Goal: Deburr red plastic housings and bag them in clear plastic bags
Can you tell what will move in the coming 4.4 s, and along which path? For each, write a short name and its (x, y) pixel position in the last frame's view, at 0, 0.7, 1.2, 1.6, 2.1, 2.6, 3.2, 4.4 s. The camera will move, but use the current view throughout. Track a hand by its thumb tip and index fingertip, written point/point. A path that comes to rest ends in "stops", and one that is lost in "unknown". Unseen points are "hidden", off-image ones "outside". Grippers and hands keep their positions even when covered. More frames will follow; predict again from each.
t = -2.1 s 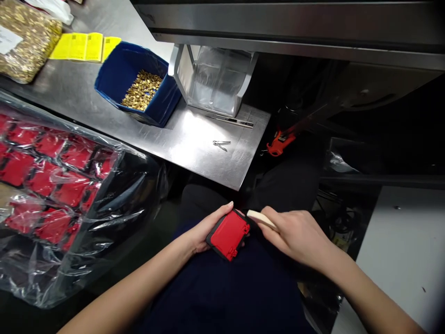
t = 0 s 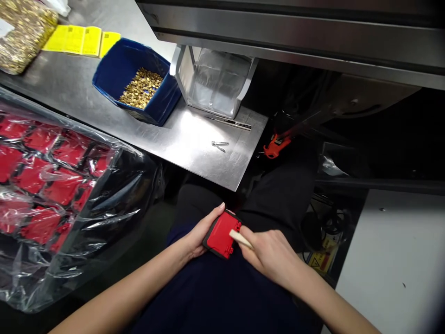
red and black plastic housing: (222, 234) (224, 230) (223, 229) (223, 226) (225, 227) (224, 230) (213, 224) (163, 217)
beige half-round deburring pad: (241, 238) (234, 237) (238, 240) (234, 230) (241, 236) (242, 228) (228, 205) (184, 145)
orange air blow gun: (276, 146) (276, 146) (276, 146) (276, 146) (276, 146) (276, 146) (276, 146) (210, 231)
left hand: (225, 203)/(235, 217) (227, 202)/(236, 215) (226, 201)/(235, 214) (225, 200)/(234, 210) (227, 200)/(235, 211) (229, 200)/(237, 212) (209, 194)/(223, 206) (154, 199)/(167, 197)
right hand: (239, 243)/(239, 242) (239, 242)/(241, 243) (240, 239)/(240, 239) (239, 237)/(240, 236) (244, 236)/(242, 235) (242, 233)/(244, 233) (226, 207)/(229, 208) (219, 232)/(222, 224)

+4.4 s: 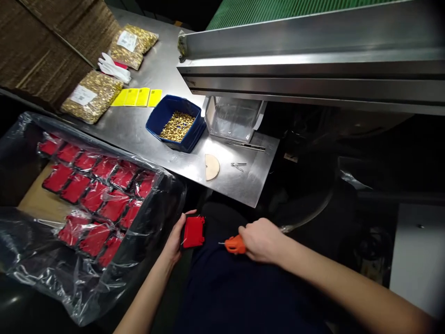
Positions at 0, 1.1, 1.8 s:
red and black plastic housing: (193, 231) (199, 222) (235, 209)
orange air blow gun: (236, 245) (239, 230) (282, 164)
left hand: (187, 214)/(195, 212) (205, 226)/(196, 199) (230, 198)/(226, 187)
right hand: (246, 246)/(247, 238) (234, 244)/(251, 234) (291, 159)/(283, 154)

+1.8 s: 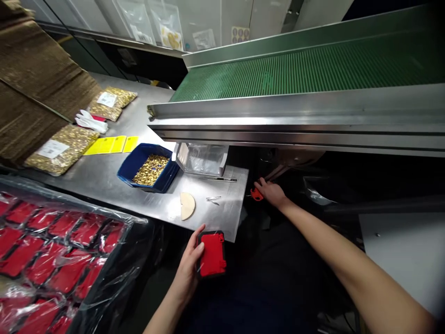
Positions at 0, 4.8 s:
red and black plastic housing: (212, 253) (202, 220)
left hand: (205, 242)/(203, 228) (208, 156)/(210, 161)
right hand: (264, 188)/(257, 184) (235, 179)/(240, 169)

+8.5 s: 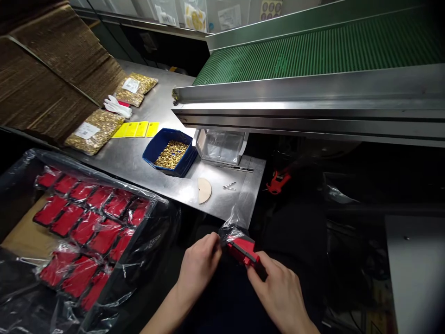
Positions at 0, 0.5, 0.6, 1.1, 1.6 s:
red and black plastic housing: (243, 250) (253, 252) (253, 247) (256, 234) (246, 240)
small clear plastic bag: (234, 230) (246, 235) (246, 235) (249, 226) (241, 237)
left hand: (218, 246)/(220, 250) (235, 246)/(234, 253) (240, 251)/(241, 256) (244, 251)/(249, 249) (263, 269)/(271, 271)
right hand: (252, 265)/(252, 267) (259, 261)/(261, 266) (259, 260)/(261, 263) (259, 246)/(257, 246) (251, 253)/(245, 243)

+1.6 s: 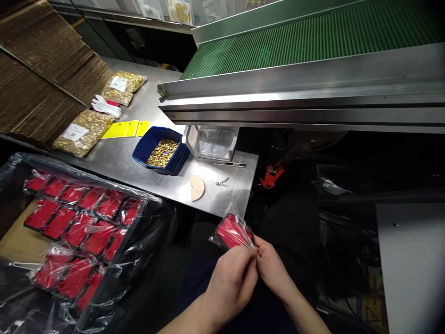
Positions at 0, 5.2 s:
right hand: (242, 247)/(236, 238) (273, 204)/(260, 204)

